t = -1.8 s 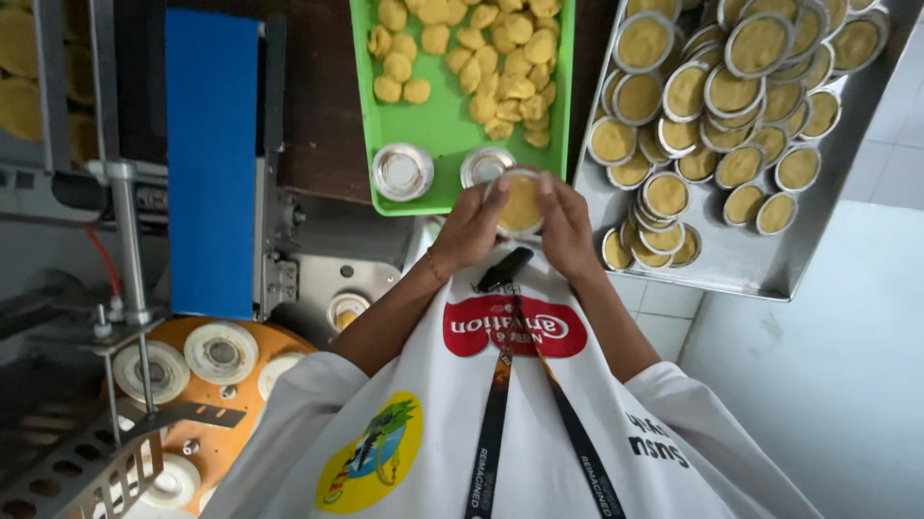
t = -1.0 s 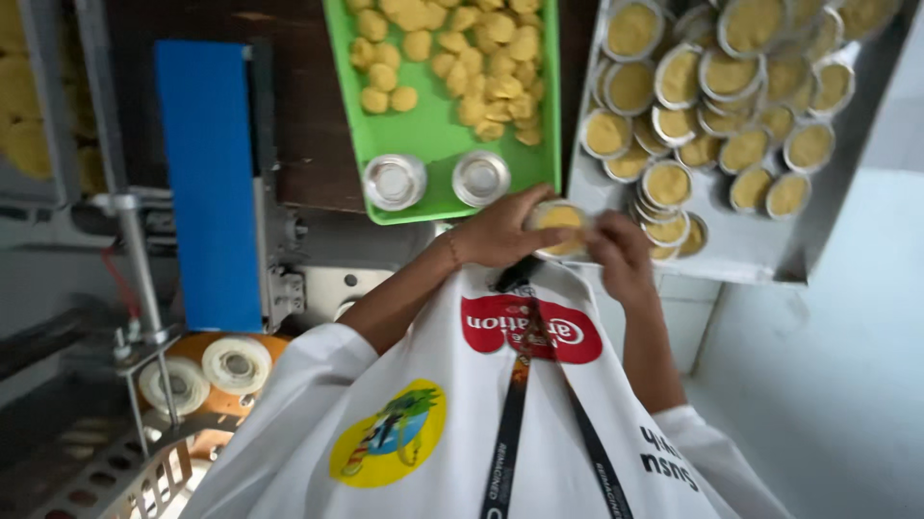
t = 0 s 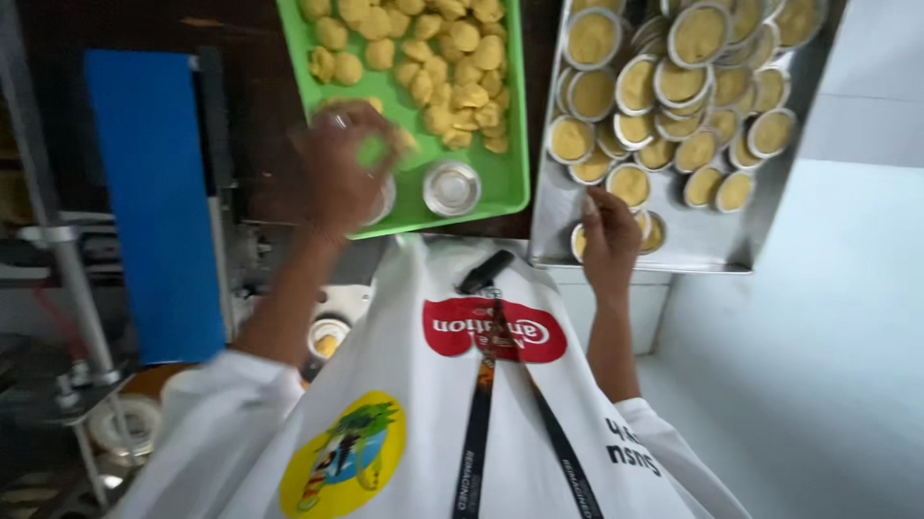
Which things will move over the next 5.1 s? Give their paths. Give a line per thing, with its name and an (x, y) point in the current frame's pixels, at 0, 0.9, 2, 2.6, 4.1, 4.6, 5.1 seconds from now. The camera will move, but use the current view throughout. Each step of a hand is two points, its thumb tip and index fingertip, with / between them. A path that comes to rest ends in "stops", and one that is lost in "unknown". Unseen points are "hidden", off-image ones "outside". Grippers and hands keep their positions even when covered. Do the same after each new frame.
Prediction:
round metal tart tin: (450, 189) (450, 189) (474, 185) (478, 207) (541, 207) (579, 238) (559, 239)
yellow dough ball: (404, 140) (467, 235) (474, 191) (475, 211) (542, 214) (584, 242) (562, 242)
left hand: (402, 142)/(392, 135) (487, 248)/(460, 194) (468, 191)/(447, 170) (489, 221)/(479, 212) (547, 223)/(550, 242) (596, 213)/(580, 257) (562, 228)/(564, 250)
right hand: (591, 209)/(593, 192) (465, 255)/(459, 221) (480, 182)/(483, 171) (490, 200)/(483, 181) (557, 233)/(558, 184) (619, 231)/(597, 205) (595, 238)/(575, 212)

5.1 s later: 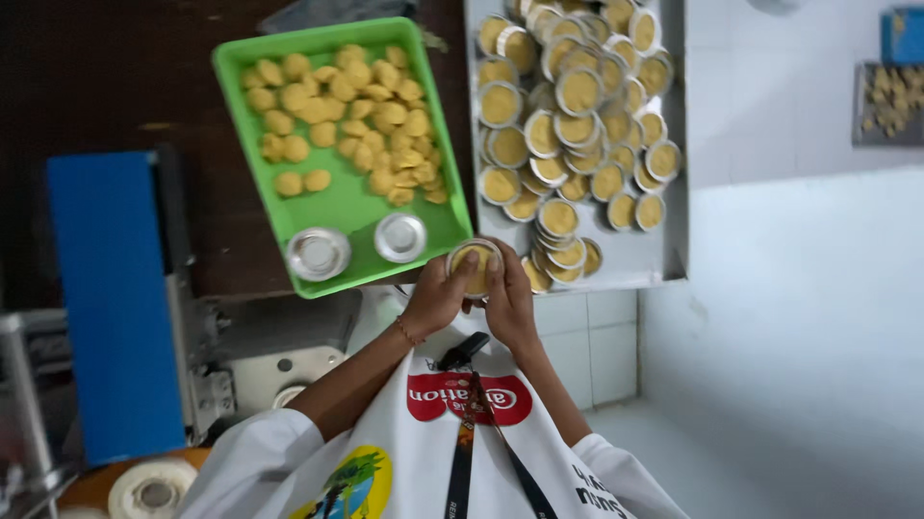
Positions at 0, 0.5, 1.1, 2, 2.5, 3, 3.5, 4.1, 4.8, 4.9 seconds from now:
round metal tart tin: (475, 268) (420, 272) (440, 274) (422, 268) (399, 285) (414, 250) hidden hidden hidden hidden
round metal tart tin: hidden hidden hidden hidden hidden (335, 239) (284, 279) (255, 289) (280, 257) (319, 238)
round metal tart tin: hidden hidden hidden hidden hidden (325, 251) (245, 294) (222, 305) hidden hidden
yellow dough ball: (475, 268) (420, 272) hidden hidden hidden (414, 250) hidden hidden hidden hidden
yellow dough ball: (316, 180) (316, 180) (316, 180) (316, 180) (316, 180) (316, 180) (316, 180) (330, 189) (349, 201) (371, 237)
left hand: (473, 256)/(481, 276) (406, 252)/(432, 277) (436, 274)/(412, 269) (440, 261)/(422, 253) (413, 280)/(396, 268) (353, 230)/(352, 235) (260, 278)/(258, 280) (227, 298)/(242, 286) (239, 267)/(282, 267) (295, 243)/(327, 256)
right hand: (498, 257)/(479, 240) (437, 258)/(415, 247) (447, 264)/(456, 260) (450, 257)/(457, 243) (423, 263)/(430, 252) (449, 241)/(446, 243) (320, 212)/(301, 183) (301, 200)/(297, 185) (340, 214)/(336, 194) (358, 251)/(364, 223)

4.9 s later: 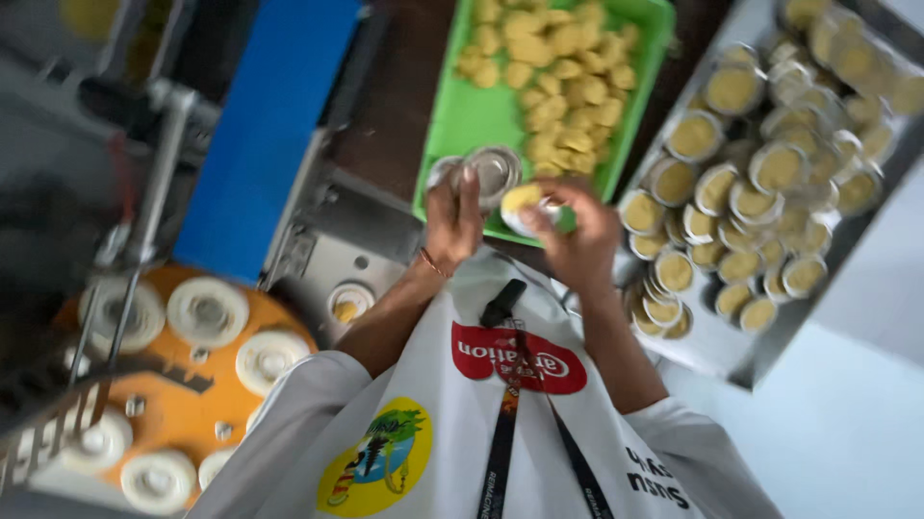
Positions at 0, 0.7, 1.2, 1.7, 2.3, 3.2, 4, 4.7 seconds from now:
round metal tart tin: (489, 176) (595, 235) (526, 237) (535, 245) (568, 256) (414, 257) (434, 288) (680, 204)
yellow dough ball: (521, 198) (588, 228) (522, 243) (530, 243) (563, 257) (417, 259) (561, 229) (680, 204)
left hand: (468, 168)/(484, 195) (584, 210)/(587, 240) (533, 217)/(532, 255) (527, 200)/(531, 223) (576, 225)/(558, 265) (395, 259)/(419, 259) (459, 298)/(439, 270) (431, 162)/(443, 159)
right hand: (520, 209)/(540, 185) (593, 236)/(616, 208) (532, 223)/(525, 193) (549, 236)/(543, 199) (582, 229)/(563, 216) (431, 238)/(403, 218) (457, 278)/(469, 265) (572, 198)/(592, 179)

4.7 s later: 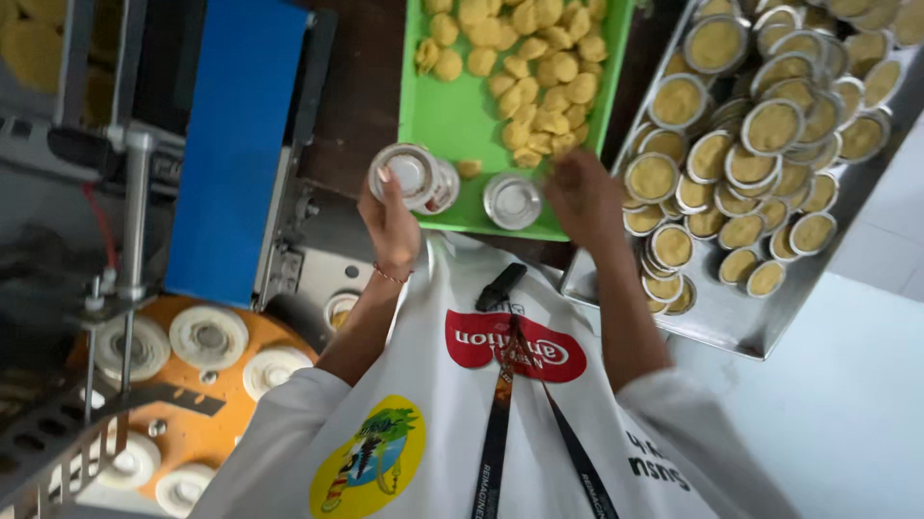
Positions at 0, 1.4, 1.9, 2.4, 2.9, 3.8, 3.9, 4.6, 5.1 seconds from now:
round metal tart tin: (403, 174) (611, 247) (559, 230) (537, 227) (519, 238) (588, 254) (605, 261) (897, 359) (897, 359)
small yellow dough piece: (468, 169) (534, 241) (506, 203) (502, 205) (491, 222) (536, 223) (546, 227) hidden hidden
left hand: (386, 168)/(401, 162) (551, 214)/(556, 237) (497, 180)/(505, 224) (492, 189)/(489, 218) (470, 221)/(478, 199) (552, 205)/(548, 223) (576, 245)/(567, 237) (425, 55)/(434, 40) (433, 71)/(427, 29)
right hand: (542, 184)/(560, 162) (557, 216)/(546, 192) (512, 197)/(520, 158) (503, 205)/(517, 155) (505, 206)/(488, 182) (573, 204)/(535, 199) (577, 208)/(554, 215) (627, 257)/(623, 248) (644, 250)/(642, 244)

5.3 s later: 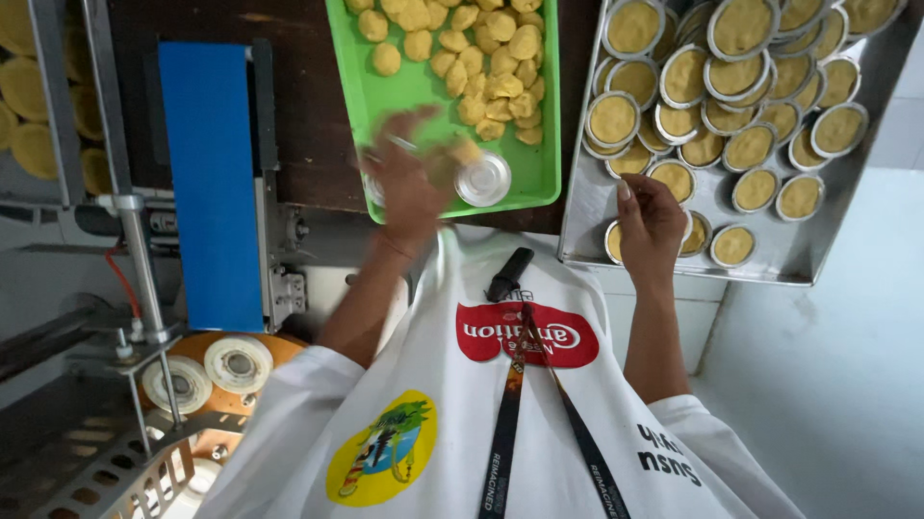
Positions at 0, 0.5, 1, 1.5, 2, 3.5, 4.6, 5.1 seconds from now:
round metal tart tin: (482, 179) (524, 197) (500, 202) (494, 186) (506, 195) (704, 150) stops
yellow dough ball: (463, 150) (522, 196) (491, 205) (491, 187) (506, 197) (695, 132) hidden hidden
left hand: (456, 146)/(449, 127) (530, 219)/(497, 172) (480, 190)/(495, 212) (485, 154)/(507, 186) (501, 168)/(517, 198) (479, 183)/(460, 159) (410, 205)/(376, 154) (418, 211)/(374, 161)
right hand: (622, 190)/(622, 180) (532, 191)/(528, 199) (506, 174)/(485, 163) (495, 183)/(492, 135) (505, 196)/(507, 157) (647, 203)/(636, 189) (478, 204)/(485, 161) (462, 101)/(454, 75)

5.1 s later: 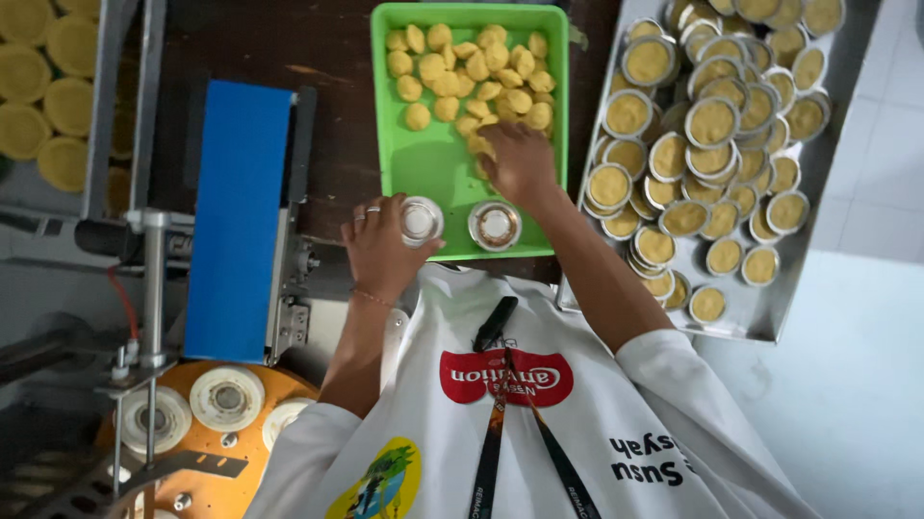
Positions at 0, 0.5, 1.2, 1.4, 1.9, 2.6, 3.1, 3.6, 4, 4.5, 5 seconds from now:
round metal tart tin: (419, 221) (410, 221) (410, 221) (408, 224) (537, 209) (569, 228) (560, 218) (574, 234) (566, 227) (554, 255) (605, 235)
yellow dough ball: (417, 117) (413, 157) (407, 221) (405, 223) (538, 208) (575, 230) (566, 221) (578, 236) (570, 227) (555, 256) hidden
left hand: (438, 248)/(404, 199) (412, 243)/(380, 223) (376, 211)/(352, 206) (381, 223)/(391, 243) (542, 205)/(545, 222) (570, 201)/(580, 226) (555, 195)/(557, 213) (577, 214)/(573, 221) (561, 200)/(559, 227) (567, 256)/(556, 239) (450, 110)/(447, 86)
right hand: (483, 157)/(479, 134) (410, 126)/(408, 105) (412, 232)/(410, 224) (410, 234)/(409, 219) (564, 202)/(556, 173) (591, 214)/(583, 191) (579, 221)/(593, 191) (602, 211)/(583, 196) (573, 227)/(587, 188) (577, 250)/(577, 258) (632, 253)/(627, 258)

